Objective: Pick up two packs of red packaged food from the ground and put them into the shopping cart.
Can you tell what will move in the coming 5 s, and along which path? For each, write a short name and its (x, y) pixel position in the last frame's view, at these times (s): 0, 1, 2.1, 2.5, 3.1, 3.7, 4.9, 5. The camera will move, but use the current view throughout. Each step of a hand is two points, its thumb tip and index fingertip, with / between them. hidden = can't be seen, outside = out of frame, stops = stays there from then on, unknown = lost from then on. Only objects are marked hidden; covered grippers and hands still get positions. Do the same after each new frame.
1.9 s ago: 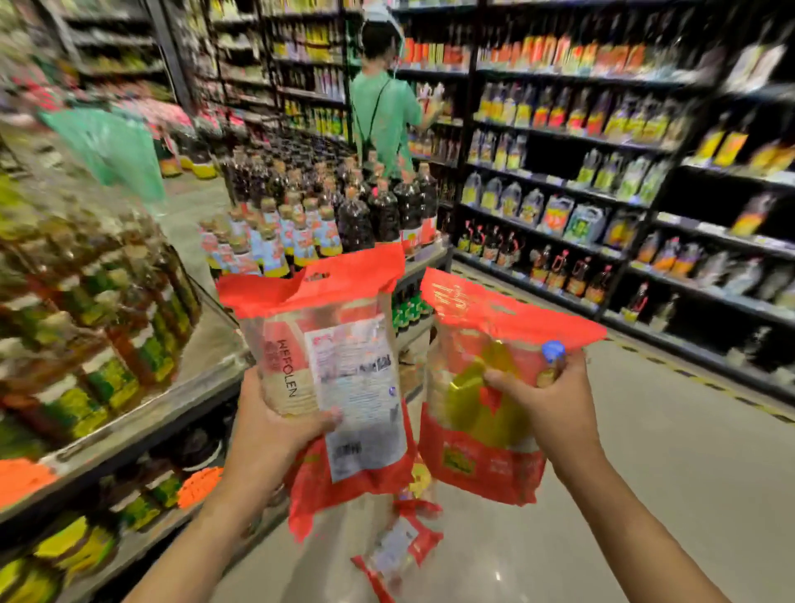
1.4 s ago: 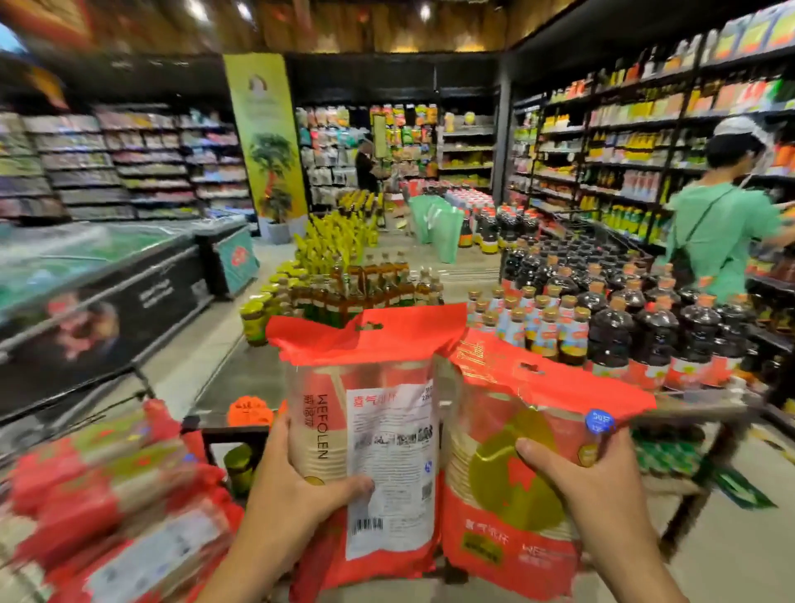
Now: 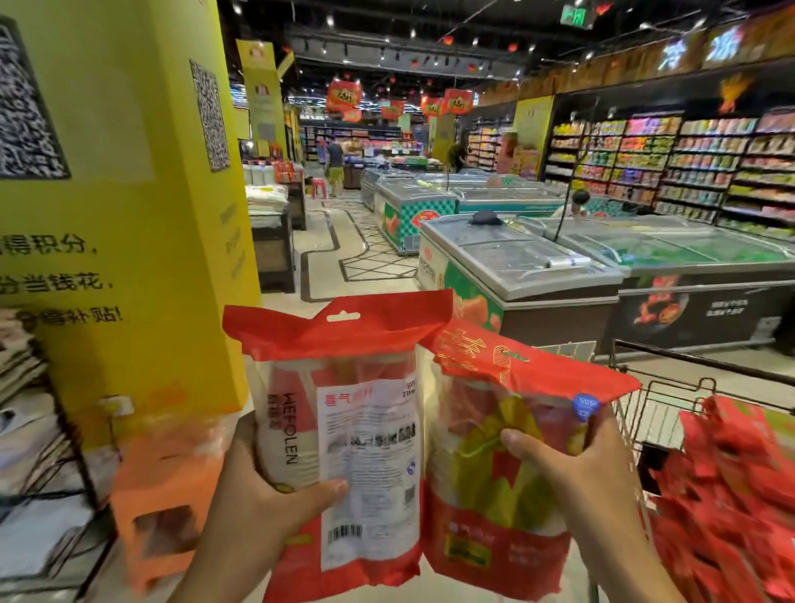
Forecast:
red pack of paper cups: (344, 441) (442, 278) (634, 290) (668, 331) (663, 377) (650, 394) (638, 392) (637, 396)
red pack of paper cups: (512, 458) (508, 308) (678, 353) (706, 392) (701, 409) (669, 422) stops
left hand: (348, 490)/(299, 414) (440, 290)/(430, 266) (621, 309)/(631, 289) (650, 350)/(669, 343) (636, 392)/(654, 390) (632, 392)/(650, 404) (640, 409)/(649, 421) (640, 412)/(648, 425)
right hand: (506, 448)/(546, 397) (499, 290)/(533, 281) (679, 341)/(715, 344) (696, 377)/(737, 400) (676, 397)/(695, 413) (649, 435)/(664, 446) (639, 410)/(649, 429) (639, 412)/(648, 431)

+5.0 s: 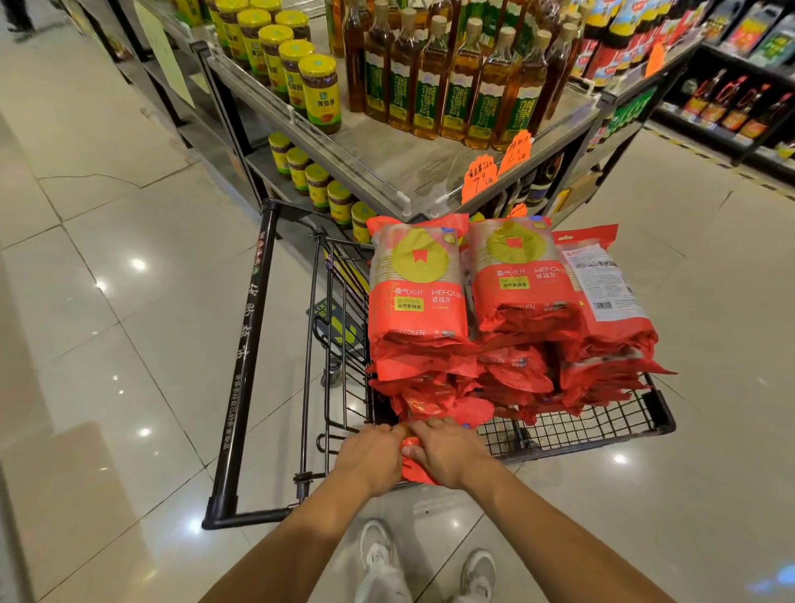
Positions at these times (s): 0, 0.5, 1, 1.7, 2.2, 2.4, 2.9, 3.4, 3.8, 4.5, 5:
red pack of paper cups: (416, 460) (406, 461) (417, 462) (429, 463) (401, 448) stops
left hand: (399, 444)/(402, 427) (391, 428)/(392, 423) (390, 454)/(389, 434) (431, 434)/(427, 411) (735, 472)/(690, 418) outside outside outside outside outside (739, 210)/(713, 201)
right hand: (404, 446)/(413, 428) (395, 431)/(402, 437) (438, 425)/(442, 433) (436, 432)/(440, 406) (775, 463)/(766, 410) outside outside outside outside outside (745, 195)/(723, 184)

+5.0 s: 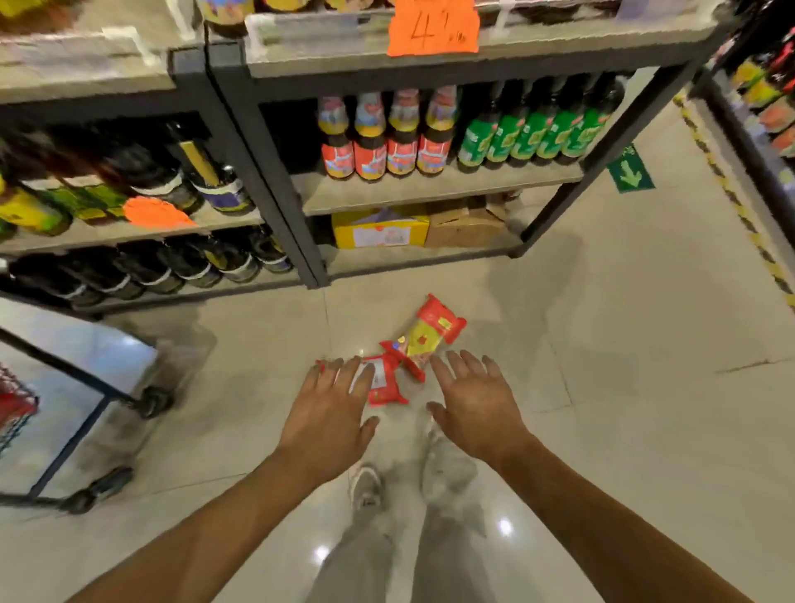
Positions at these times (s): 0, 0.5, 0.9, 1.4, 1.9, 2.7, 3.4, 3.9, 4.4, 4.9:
red pack of paper cups: (366, 379) (366, 379) (359, 381) (353, 395) (299, 341) hidden hidden hidden hidden hidden
red pack of paper cups: (425, 336) (425, 336) (424, 332) (437, 338) (401, 294) outside hidden hidden hidden hidden
left hand: (369, 426)/(360, 376) (383, 375)/(375, 348) (378, 375)/(374, 350) (375, 391)/(367, 368) (307, 350)/(258, 328) unknown
right hand: (430, 404)/(435, 357) (420, 357)/(410, 336) (416, 348)/(400, 334) (422, 344)/(410, 336) (388, 291)/(403, 280) unknown

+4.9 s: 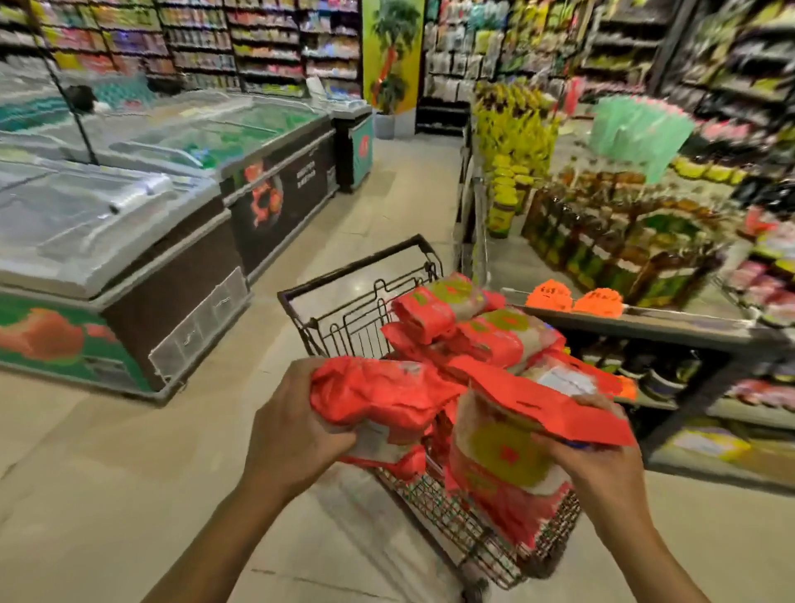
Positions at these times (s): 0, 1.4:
red pack of paper cups: (376, 413) (433, 379)
red pack of paper cups: (522, 448) (468, 442)
left hand: (362, 442)/(340, 366) (424, 385)/(435, 357)
right hand: (532, 446)/(561, 403) (448, 448)/(463, 445)

